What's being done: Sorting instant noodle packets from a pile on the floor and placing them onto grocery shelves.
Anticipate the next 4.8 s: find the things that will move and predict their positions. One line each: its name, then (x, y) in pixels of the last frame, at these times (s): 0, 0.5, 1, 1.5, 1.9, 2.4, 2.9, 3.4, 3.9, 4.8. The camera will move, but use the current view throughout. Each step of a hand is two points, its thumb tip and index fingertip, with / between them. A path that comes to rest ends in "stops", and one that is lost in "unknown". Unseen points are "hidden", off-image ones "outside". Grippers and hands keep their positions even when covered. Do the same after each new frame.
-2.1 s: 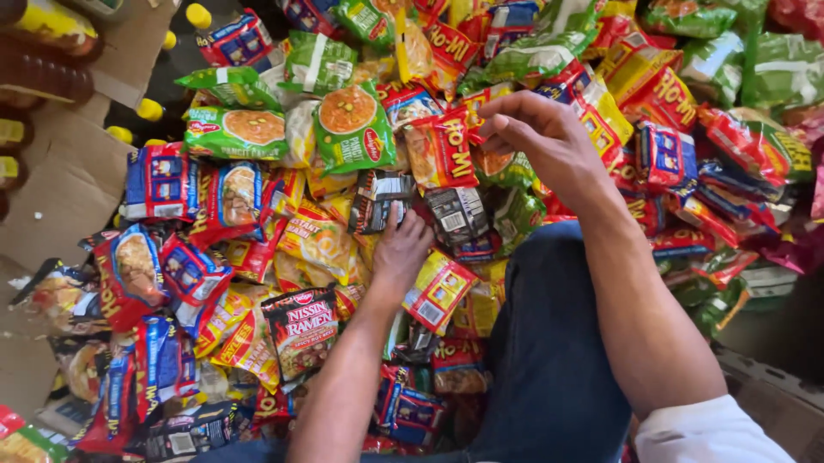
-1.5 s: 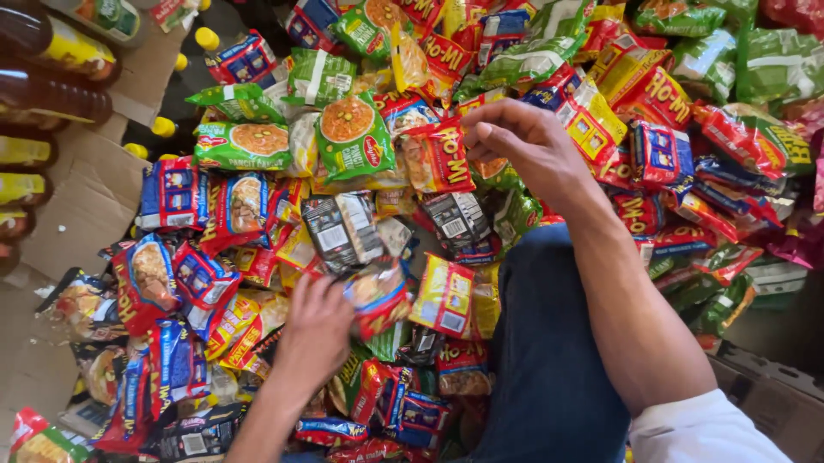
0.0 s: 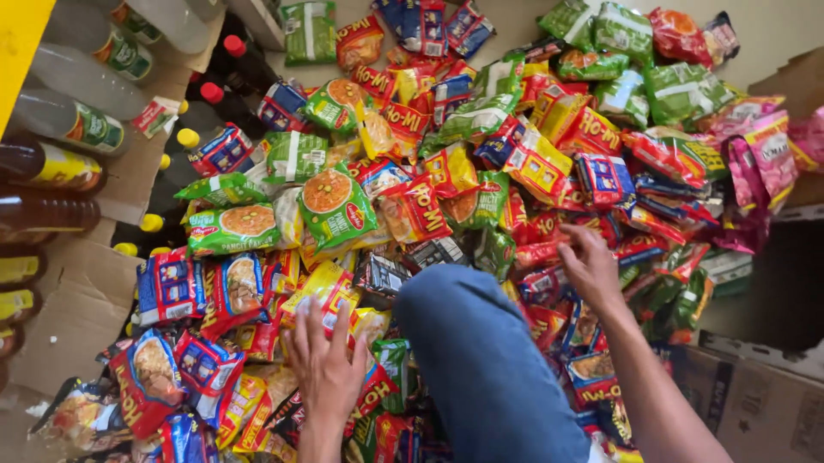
left hand: (363, 341)/(345, 307) (352, 346)/(334, 312) (356, 341)/(327, 312) (355, 339)/(337, 315) (366, 333)/(347, 310) (383, 339)/(366, 304) (384, 337)/(370, 307) (385, 337)/(374, 308) (390, 335)/(376, 303) (365, 337)/(355, 301)
right hand: (553, 244)/(556, 226) (449, 256)/(449, 239) (506, 263)/(496, 250) (585, 289)/(590, 275) (587, 290)/(595, 273) (675, 300)/(670, 294) (715, 321)/(701, 322) (686, 352)/(676, 346) (640, 344)/(656, 339) (676, 223)/(686, 206)

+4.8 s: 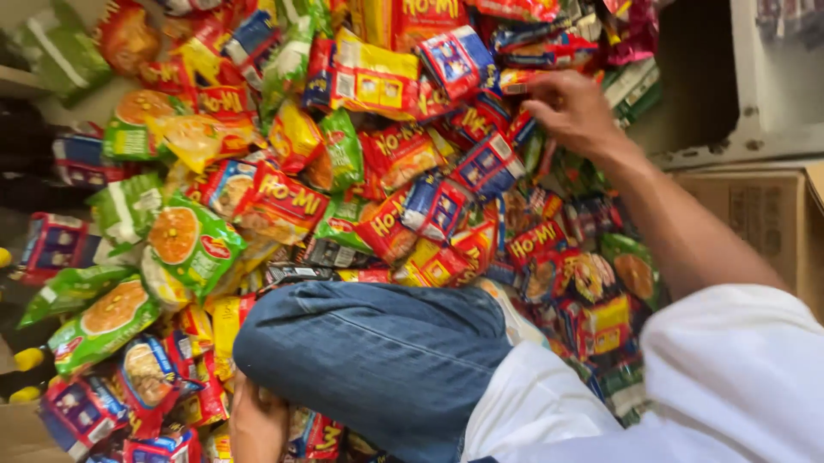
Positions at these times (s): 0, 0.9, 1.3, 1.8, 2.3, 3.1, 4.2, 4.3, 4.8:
green Pancit Canton noodle packet: (103, 324) (103, 324) (103, 324) (103, 324) (103, 324) (103, 324) (103, 324) (103, 324) (133, 354)
green Pancit Canton noodle packet: hidden hidden hidden hidden hidden hidden (264, 257) (266, 339) outside
yellow and red noodle packet: (229, 328) (229, 328) (231, 352) (212, 384) (273, 417) (288, 408) (263, 450) stops
left hand: (278, 382)/(252, 355) (229, 341)/(171, 332) (250, 345)/(205, 342) (230, 380)/(189, 381) (253, 409)/(232, 419) (262, 430)/(251, 430) (256, 418)/(233, 408) (248, 409)/(227, 387) outside
right hand: (523, 115)/(528, 89) (470, 261)/(448, 239) (375, 62)/(387, 21) (353, 202)/(334, 153) (388, 259)/(354, 231) (351, 183)/(344, 175) (261, 206)/(286, 217) (262, 282)/(288, 282) (145, 406)/(93, 394)

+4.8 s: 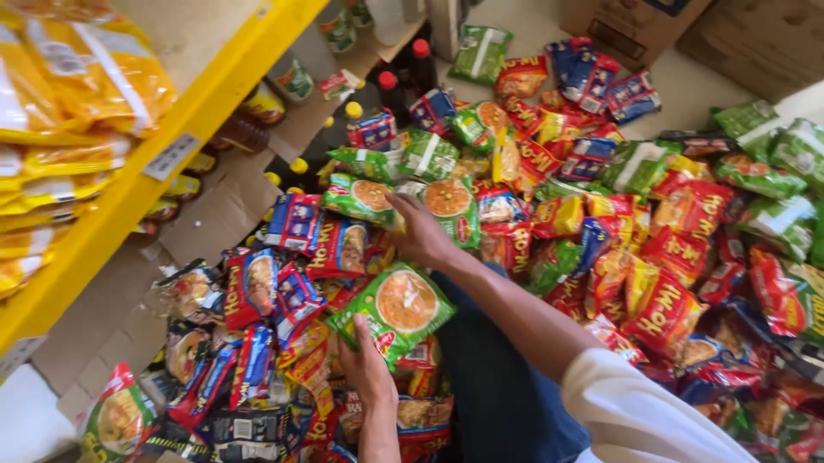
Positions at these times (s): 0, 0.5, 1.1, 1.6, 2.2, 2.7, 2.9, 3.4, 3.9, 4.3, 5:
green Pancit Canton noodle packet: (360, 198) (373, 190) (376, 189) (375, 192) (378, 193) (377, 192) (380, 194) (376, 177) (286, 80) outside outside
green Pancit Canton noodle packet: (393, 313) (365, 277) stops
left hand: (358, 318)/(357, 308) (337, 309)/(315, 301) (347, 300)/(333, 292) (351, 295)/(337, 289) (353, 294)/(341, 288) (350, 295)/(340, 289) (343, 293)/(330, 287) (285, 265)/(262, 257) (173, 184)/(122, 156) (166, 97)/(128, 47) (164, 78)/(138, 35)
right hand: (390, 230)/(389, 195) (386, 208)/(390, 192) (376, 204)/(391, 184) (375, 204)/(386, 186) (377, 206)/(386, 189) (375, 212)/(388, 187) (378, 221)/(391, 188) (374, 207)/(377, 181) (265, 123)/(269, 78) outside outside

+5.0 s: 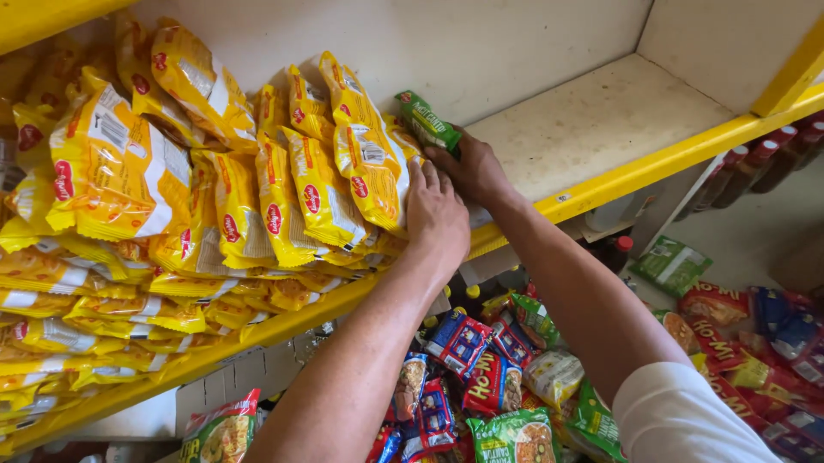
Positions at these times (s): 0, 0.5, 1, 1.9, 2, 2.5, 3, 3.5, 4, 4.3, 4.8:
left hand: (455, 218)/(450, 185) (447, 225)/(444, 191) (442, 214)/(437, 158) (450, 193)/(442, 167) (447, 197)/(442, 168) (503, 319)/(493, 290) (453, 442)/(447, 424) (450, 439)/(441, 422) (443, 440)/(436, 420) stops
right hand: (429, 151)/(439, 128) (439, 156)/(440, 129) (434, 166)/(439, 131) (434, 170)/(439, 131) (432, 171)/(439, 129) (439, 160)/(449, 122) stops

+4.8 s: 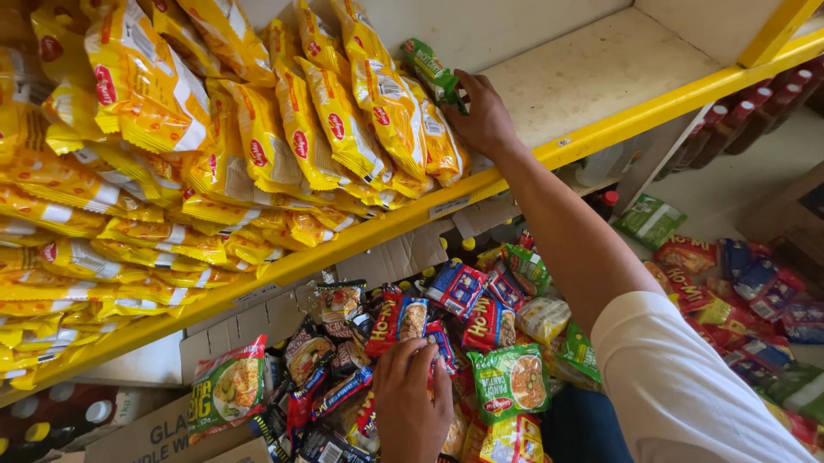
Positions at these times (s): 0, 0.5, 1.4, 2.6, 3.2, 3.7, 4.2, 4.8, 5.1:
green Pancit Canton noodle packet: (431, 72) (450, 103) (450, 103) (450, 103) (450, 103) (450, 103) (413, 72) stops
green Pancit Canton noodle packet: (579, 352) (579, 352) (579, 352) (597, 386) (613, 313) (543, 107) (464, 65) (457, 70) (456, 75)
green Pancit Canton noodle packet: (510, 382) (510, 382) (511, 373) (509, 380) (524, 402) stops
left hand: (441, 364)/(433, 345) (437, 357)/(431, 342) (538, 408)/(528, 384) (575, 369)/(567, 362) (593, 301)/(585, 288) (506, 101)/(476, 69) (448, 112)/(441, 101) (452, 99)/(441, 58) (450, 108)/(440, 60)
right hand: (444, 106)/(455, 68) (468, 96)/(479, 52) (592, 310)/(599, 292) (619, 378)/(603, 373) (648, 324)/(633, 301) (559, 133)/(579, 98) (475, 100)/(495, 70) (472, 103)/(477, 68) (472, 104)/(478, 73)

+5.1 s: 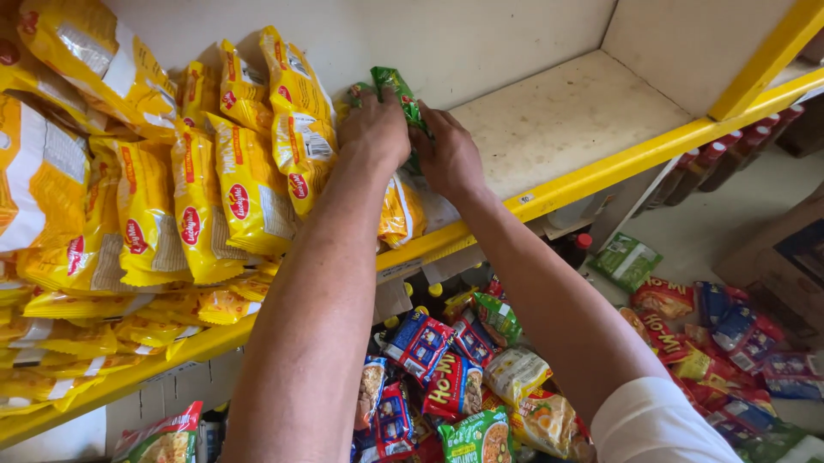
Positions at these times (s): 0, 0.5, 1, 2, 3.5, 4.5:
green Pancit Canton noodle packet: (359, 95) (350, 96) (356, 103) (398, 135) stops
green Pancit Canton noodle packet: (398, 100) (393, 94) (395, 102) (428, 125) stops
green noodle packet: (497, 318) (497, 318) (497, 318) (497, 318) (497, 318) (515, 318)
left hand: (394, 134)/(381, 85) (399, 133)/(382, 101) (396, 159)/(385, 130) outside/(470, 429) (490, 445)/(471, 431) (513, 341)/(508, 331)
right hand: (414, 130)/(418, 98) (409, 136)/(415, 97) (401, 139)/(424, 87) (450, 159)/(462, 164) (450, 204)/(461, 211) (522, 338)/(531, 304)

